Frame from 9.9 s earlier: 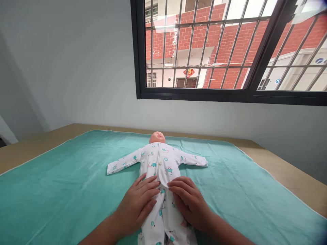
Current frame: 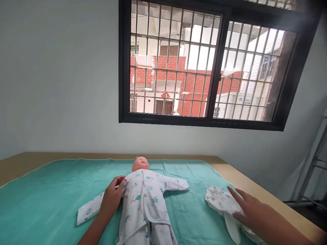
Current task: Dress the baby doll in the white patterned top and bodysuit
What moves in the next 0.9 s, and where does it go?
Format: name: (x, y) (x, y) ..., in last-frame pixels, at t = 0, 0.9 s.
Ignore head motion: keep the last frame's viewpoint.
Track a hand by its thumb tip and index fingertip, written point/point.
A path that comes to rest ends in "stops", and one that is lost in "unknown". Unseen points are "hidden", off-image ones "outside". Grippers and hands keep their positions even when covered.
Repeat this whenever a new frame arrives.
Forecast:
white patterned baby pants: (229, 208) (224, 196)
left hand: (126, 180)/(127, 180) (139, 172)/(143, 170)
right hand: (222, 206)/(215, 190) (142, 173)/(145, 174)

